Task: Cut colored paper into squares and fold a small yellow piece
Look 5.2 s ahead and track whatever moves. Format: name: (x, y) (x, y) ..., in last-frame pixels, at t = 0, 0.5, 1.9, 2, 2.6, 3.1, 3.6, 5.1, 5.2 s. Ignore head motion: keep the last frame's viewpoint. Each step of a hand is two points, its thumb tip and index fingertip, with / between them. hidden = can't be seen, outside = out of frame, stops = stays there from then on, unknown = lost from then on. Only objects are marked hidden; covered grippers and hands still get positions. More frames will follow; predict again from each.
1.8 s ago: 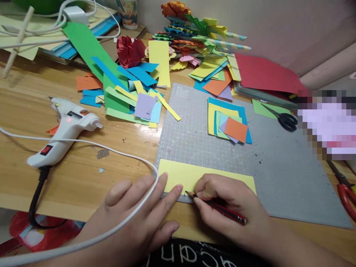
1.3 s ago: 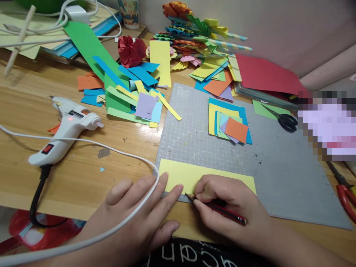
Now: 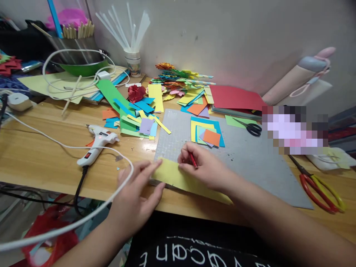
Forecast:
red and black pencil: (192, 159) (279, 194) (228, 192) (228, 192) (226, 191) (225, 191) (219, 195) (271, 162) (272, 162)
long yellow paper strip: (190, 182) (223, 155) (207, 151) (206, 151) (207, 151) (206, 151) (207, 151) (226, 156) (227, 158)
left hand: (159, 180)/(161, 161) (218, 186)/(221, 186) (203, 156)/(197, 156) (203, 156)/(197, 156) (202, 156)/(198, 156) (197, 148)/(198, 150) (201, 157)/(198, 152) (224, 153)/(215, 157) (226, 154)/(213, 157)
right hand: (184, 165)/(189, 160) (246, 188)/(258, 201) (219, 187)/(211, 188) (219, 187)/(211, 189) (220, 189)/(211, 191) (220, 189)/(210, 191) (212, 192)/(208, 192) (241, 154)/(238, 159) (241, 153)/(240, 159)

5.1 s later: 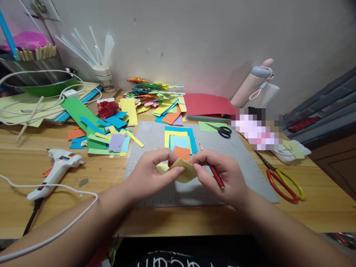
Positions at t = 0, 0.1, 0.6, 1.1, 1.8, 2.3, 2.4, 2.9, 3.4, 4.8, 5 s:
red and black pencil: (215, 174) (215, 174) (203, 177) (214, 182) (204, 182) (204, 182) (208, 181) (215, 162) (221, 147) stops
long yellow paper strip: (182, 171) (182, 174) (182, 196) (184, 194) (182, 203) (183, 203) (182, 200) (182, 165) (184, 164) (181, 199) (181, 201)
left hand: (182, 168)/(175, 172) (182, 169)/(171, 174) (176, 180)/(176, 185) (167, 178)/(165, 182) (184, 181)/(183, 191) (184, 179)/(177, 192) (184, 177)/(178, 190) (169, 149)/(167, 154) (173, 161)/(169, 160) (180, 159)/(177, 162) (185, 165)/(180, 170)
right hand: (194, 168)/(193, 173) (193, 167)/(193, 173) (185, 181)/(190, 185) (194, 179)/(204, 187) (191, 180)/(193, 186) (193, 182)/(198, 188) (195, 181)/(198, 187) (221, 150)/(217, 148) (194, 156)/(195, 160) (191, 166)/(184, 166) (192, 163)/(186, 158)

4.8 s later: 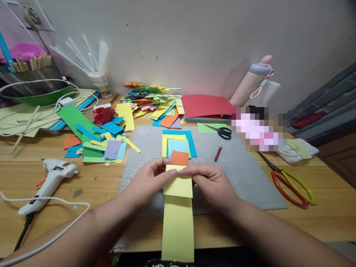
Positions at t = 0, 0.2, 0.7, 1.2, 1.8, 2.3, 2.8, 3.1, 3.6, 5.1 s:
long yellow paper strip: (178, 211) (178, 214) (175, 224) (172, 191) (187, 223) (193, 202) (185, 195) (195, 195) (195, 212) (189, 166)
left hand: (176, 167)/(174, 170) (181, 173)/(177, 179) (180, 185)/(179, 194) (167, 164)/(165, 173) (173, 184)/(170, 190) (180, 187)/(183, 162) (172, 164)/(173, 171) (172, 171)/(171, 160) (179, 192)/(178, 200) (162, 151)/(152, 159)
right hand: (188, 174)/(180, 174) (190, 171)/(182, 165) (189, 186)/(190, 193) (204, 164)/(203, 168) (178, 183)/(184, 191) (191, 160)/(199, 168) (179, 181)/(173, 173) (187, 186)/(180, 185) (184, 200)/(188, 202) (204, 161)/(211, 166)

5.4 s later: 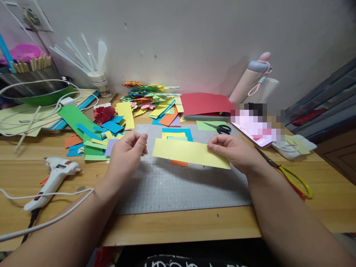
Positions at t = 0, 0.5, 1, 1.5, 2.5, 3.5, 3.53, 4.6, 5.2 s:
long yellow paper strip: (191, 153) (186, 153) (185, 152) (204, 138) (196, 134) (172, 126) (173, 125) (175, 119) (175, 119)
small yellow paper square: hidden hidden hidden (139, 137) (172, 184) (174, 186) (174, 187) (179, 157) (180, 159)
left hand: (147, 135)/(145, 145) (153, 139)/(149, 151) (148, 138)/(149, 149) (135, 130)/(137, 142) (172, 176)/(170, 176) (173, 178)/(172, 176) (173, 178)/(172, 176) (175, 150)/(177, 150) (174, 159)/(174, 154)
right hand: (205, 146)/(210, 151) (207, 143)/(211, 149) (206, 141)/(210, 146) (215, 132)/(218, 138) (205, 138)/(204, 131) (173, 128)/(172, 127) (173, 126)/(172, 125) (188, 151)/(181, 146) (184, 160)/(182, 155)

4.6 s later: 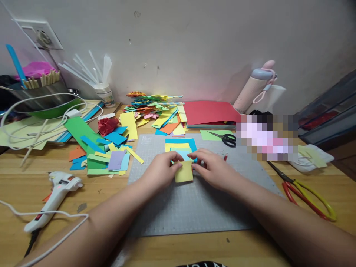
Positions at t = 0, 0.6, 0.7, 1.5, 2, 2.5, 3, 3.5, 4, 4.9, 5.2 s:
small yellow paper square: (184, 171) (185, 174) (186, 170) (181, 155) (185, 148) (184, 154) (184, 154) (184, 154) (184, 154) (181, 153) (180, 154)
left hand: (179, 164)/(182, 164) (179, 173)/(179, 168) (179, 167)/(177, 162) (165, 145)/(164, 143) (184, 151)/(180, 146) (167, 146)/(162, 142) (161, 147)/(165, 144) (162, 148)/(164, 145) (181, 154)/(178, 148) (174, 157)/(175, 144) (175, 156)/(174, 144)
right hand: (194, 165)/(185, 159) (189, 175)/(187, 169) (191, 168)/(192, 171) (188, 161)/(186, 158) (196, 149)/(200, 138) (193, 153)/(192, 148) (192, 153)/(192, 149) (192, 154)/(196, 150) (192, 152)/(195, 149) (206, 152)/(208, 142) (192, 165)/(179, 151)

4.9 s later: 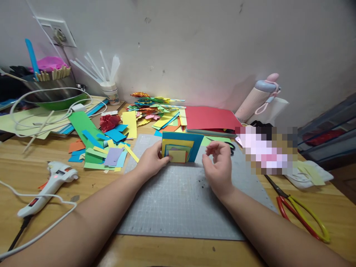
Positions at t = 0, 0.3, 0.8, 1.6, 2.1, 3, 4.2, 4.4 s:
small yellow paper square: (177, 156) (176, 157) (178, 158) (177, 152) (184, 160) (182, 159) (178, 154) (171, 154)
stack of colored paper squares: (181, 148) (181, 147) (182, 149) (179, 137) (181, 149) (183, 146) (185, 140) (181, 145)
left hand: (170, 159)/(172, 147) (171, 159)/(172, 146) (170, 160)/(172, 148) (178, 154)/(176, 148) (174, 159)/(169, 141) (171, 161)/(180, 149) (173, 154)/(175, 153) (167, 154)/(171, 152)
right hand: (201, 157)/(203, 148) (186, 169)/(174, 154) (194, 165)/(188, 162) (187, 157)/(189, 161) (189, 160)/(186, 155) (188, 160)/(184, 153) (192, 150)/(193, 148) (194, 151)/(201, 139)

